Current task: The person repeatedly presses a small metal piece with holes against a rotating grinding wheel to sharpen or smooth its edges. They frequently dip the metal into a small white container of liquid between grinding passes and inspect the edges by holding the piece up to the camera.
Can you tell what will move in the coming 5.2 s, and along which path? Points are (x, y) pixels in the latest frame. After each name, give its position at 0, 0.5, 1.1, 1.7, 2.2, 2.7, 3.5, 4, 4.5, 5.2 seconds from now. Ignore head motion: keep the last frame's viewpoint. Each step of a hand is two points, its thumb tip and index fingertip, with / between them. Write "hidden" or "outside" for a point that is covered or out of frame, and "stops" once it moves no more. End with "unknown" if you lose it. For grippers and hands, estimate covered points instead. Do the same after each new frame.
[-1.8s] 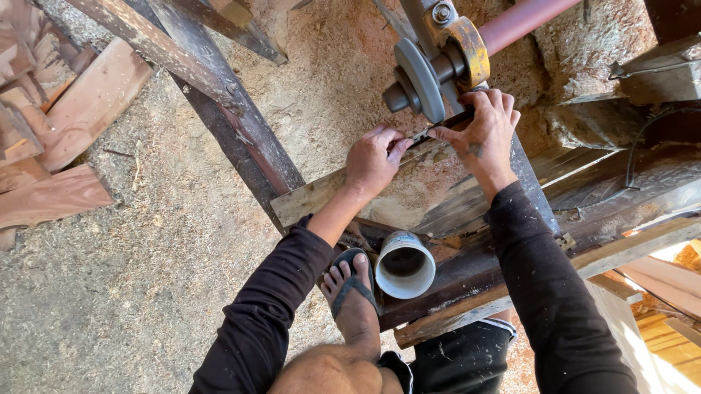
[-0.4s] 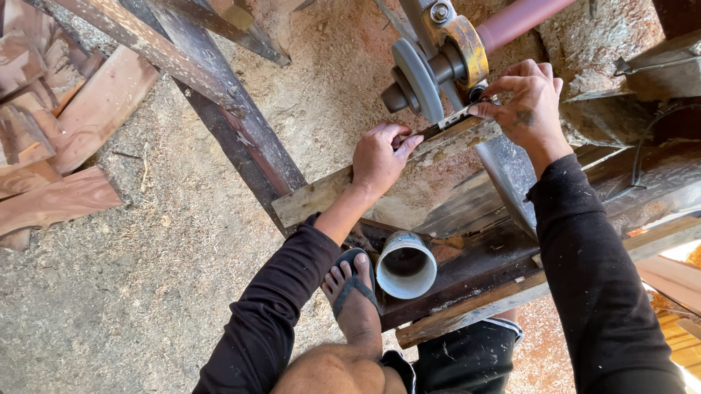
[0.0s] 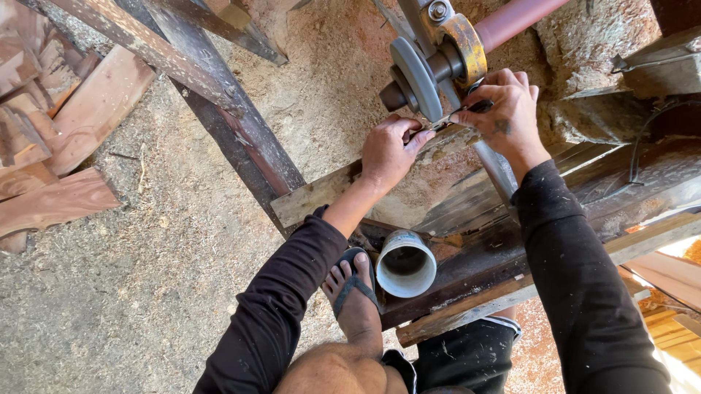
small metal blade with holes: (437, 125) (424, 131) (418, 119) (436, 108) (446, 114) (448, 114) (424, 128) (414, 133) (431, 126) (447, 117)
left hand: (433, 135)/(421, 131) (417, 139)/(407, 140) (419, 117)/(407, 116) (428, 117)/(414, 109) (420, 132)/(405, 130) (427, 131)/(411, 128) (417, 131)/(408, 134) (407, 137)/(398, 141) (426, 129)/(415, 130) (419, 134)/(406, 132)
right hand: (451, 121)/(466, 103) (434, 131)/(469, 90) (432, 117)/(452, 87) (453, 112)/(467, 93) (465, 107)/(481, 88) (465, 109)/(480, 88) (435, 127)/(473, 85) (422, 131)/(468, 87) (442, 125)/(456, 106) (465, 110)/(479, 91)

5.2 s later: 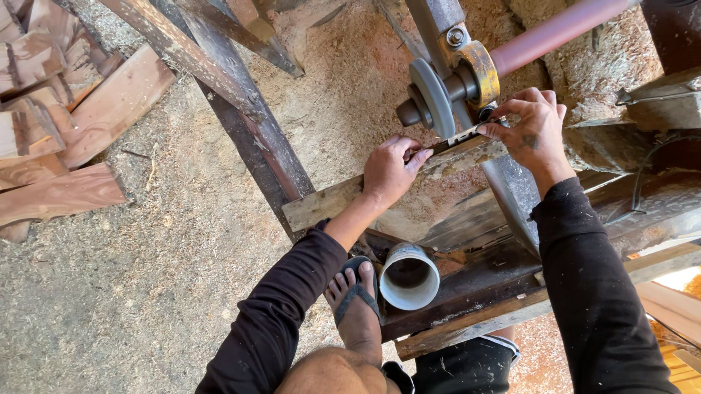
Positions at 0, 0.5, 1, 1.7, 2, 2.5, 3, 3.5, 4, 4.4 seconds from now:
small metal blade with holes: (460, 138) (457, 138) (442, 144) (427, 151) (438, 146) (454, 139) (462, 136) (451, 142) (434, 148) (427, 152)
left hand: (432, 153)/(419, 150) (445, 150)/(432, 147) (438, 147)/(428, 150) (419, 157)/(410, 160) (435, 149)/(424, 151) (433, 152)/(419, 149) (436, 152)/(423, 149) (447, 147)/(434, 145) (427, 153)/(415, 156) (420, 157)/(409, 160)
right hand: (478, 132)/(492, 115) (473, 133)/(488, 118) (455, 145)/(480, 121) (435, 151)/(480, 116) (448, 148)/(466, 126) (469, 136)/(485, 122) (477, 131)/(494, 115) (462, 142)/(479, 127) (443, 151)/(480, 114) (438, 154)/(477, 114)

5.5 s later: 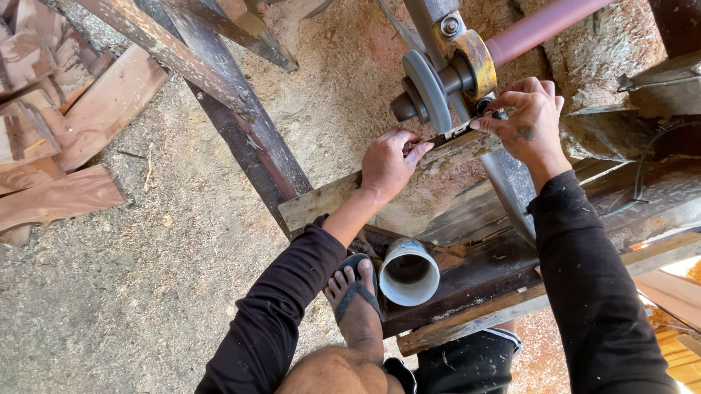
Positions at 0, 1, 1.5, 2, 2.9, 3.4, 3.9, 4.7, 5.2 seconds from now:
small metal blade with holes: (455, 131) (443, 123) (419, 129) (405, 209) hidden hidden hidden hidden hidden
small metal blade with holes: (570, 256) (570, 256) (570, 256) (570, 256) (570, 256) (553, 263) (493, 273) hidden hidden
left hand: (433, 146)/(418, 144) (437, 125)/(429, 129) (407, 126)/(407, 132) (403, 185)/(408, 188) (408, 279)/(406, 279) (406, 281)/(404, 282) (450, 278)/(450, 274) (416, 269)/(417, 267) (422, 262)/(422, 257)
right hand: (469, 125)/(487, 107) (474, 171)/(494, 150) unknown

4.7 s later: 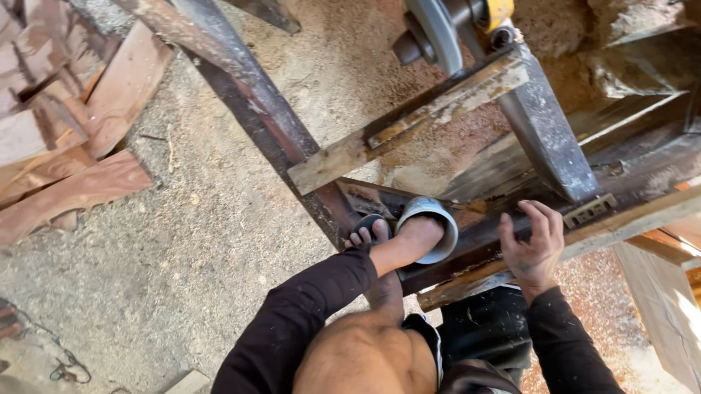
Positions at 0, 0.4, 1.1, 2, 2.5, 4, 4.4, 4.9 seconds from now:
small metal blade with holes: hidden hidden (417, 189) (424, 174) (444, 185) (453, 120) (451, 85) (454, 82)
left hand: (440, 230)/(440, 228) (445, 222)/(445, 217) (427, 198)/(422, 197) (407, 174)/(414, 162) (423, 185)/(429, 172) (428, 127)/(422, 128) (429, 98)/(421, 101) (443, 90)/(432, 94)
right hand: (505, 215)/(520, 203) (514, 206)/(520, 199) (433, 241)/(428, 231) (420, 236)/(421, 239) (474, 205)/(475, 182) (488, 125)/(491, 115) (493, 88)/(506, 66) (472, 83)/(485, 57)

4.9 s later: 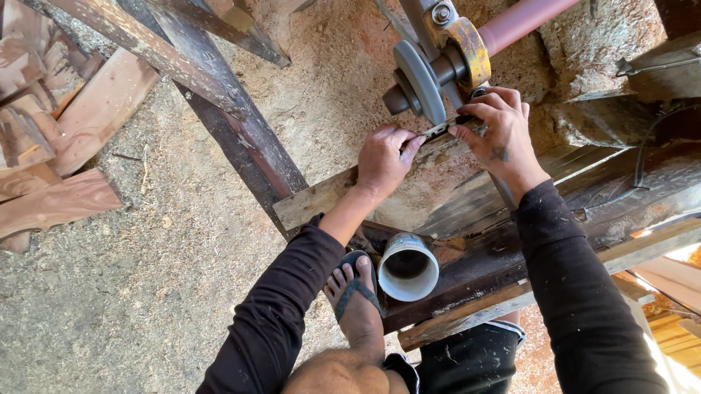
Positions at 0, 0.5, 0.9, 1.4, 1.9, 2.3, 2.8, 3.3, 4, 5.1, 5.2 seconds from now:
small metal blade with holes: (435, 131) (439, 128) (446, 126) (454, 120) (446, 123) (432, 130) (422, 137) (428, 133) (448, 122) (441, 126) (435, 129)
left hand: (424, 138)/(414, 140) (436, 135)/(424, 132) (432, 140)/(420, 137) (432, 138)/(420, 135) (437, 132)/(429, 130) (423, 138)/(415, 140) (413, 145)/(404, 147) (420, 140)/(412, 144) (421, 140)/(409, 138) (432, 134)/(425, 133) (428, 136)/(421, 137)
right hand: (451, 133)/(462, 111) (452, 126)/(466, 112) (462, 119)/(473, 105) (469, 112)/(481, 100) (460, 120)/(473, 105) (447, 131)/(468, 106) (436, 135)/(464, 107) (442, 132)/(458, 109) (465, 115)/(480, 103) (454, 124)/(469, 108) (451, 126)/(468, 105)

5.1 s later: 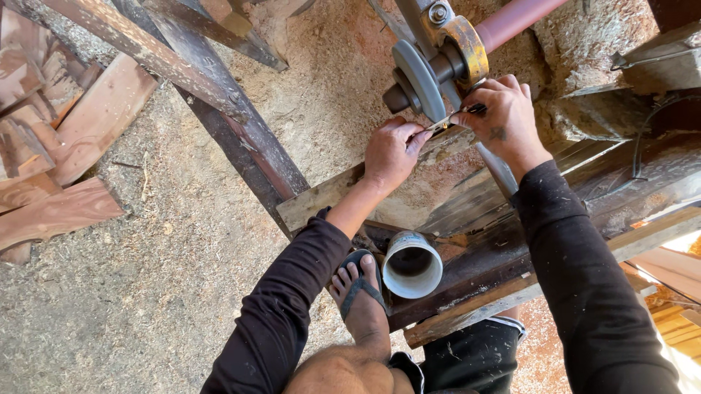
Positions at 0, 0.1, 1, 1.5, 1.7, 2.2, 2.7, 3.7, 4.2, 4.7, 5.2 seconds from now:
small metal blade with holes: (439, 125) (434, 128) (420, 136) (438, 126) (442, 125) (453, 118) (444, 123) (421, 133) (439, 199) (444, 222) (446, 221)
left hand: (431, 133)/(424, 132) (427, 135)/(420, 136) (411, 145)/(401, 146) (429, 136)/(419, 134) (422, 139)/(409, 136) (419, 140)/(407, 139) (434, 138)/(422, 133) (408, 144)/(399, 147) (417, 204)/(411, 192) (421, 232)/(419, 215) (429, 241)/(425, 224)
right hand: (452, 123)/(467, 106) (449, 124)/(466, 103) (430, 136)/(463, 96) (452, 123)/(466, 107) (458, 119)/(471, 105) (468, 111)/(482, 99) (458, 121)/(472, 106) (462, 151)/(470, 136) (466, 205)/(472, 188) (466, 229)/(479, 214) (467, 226)/(476, 208)

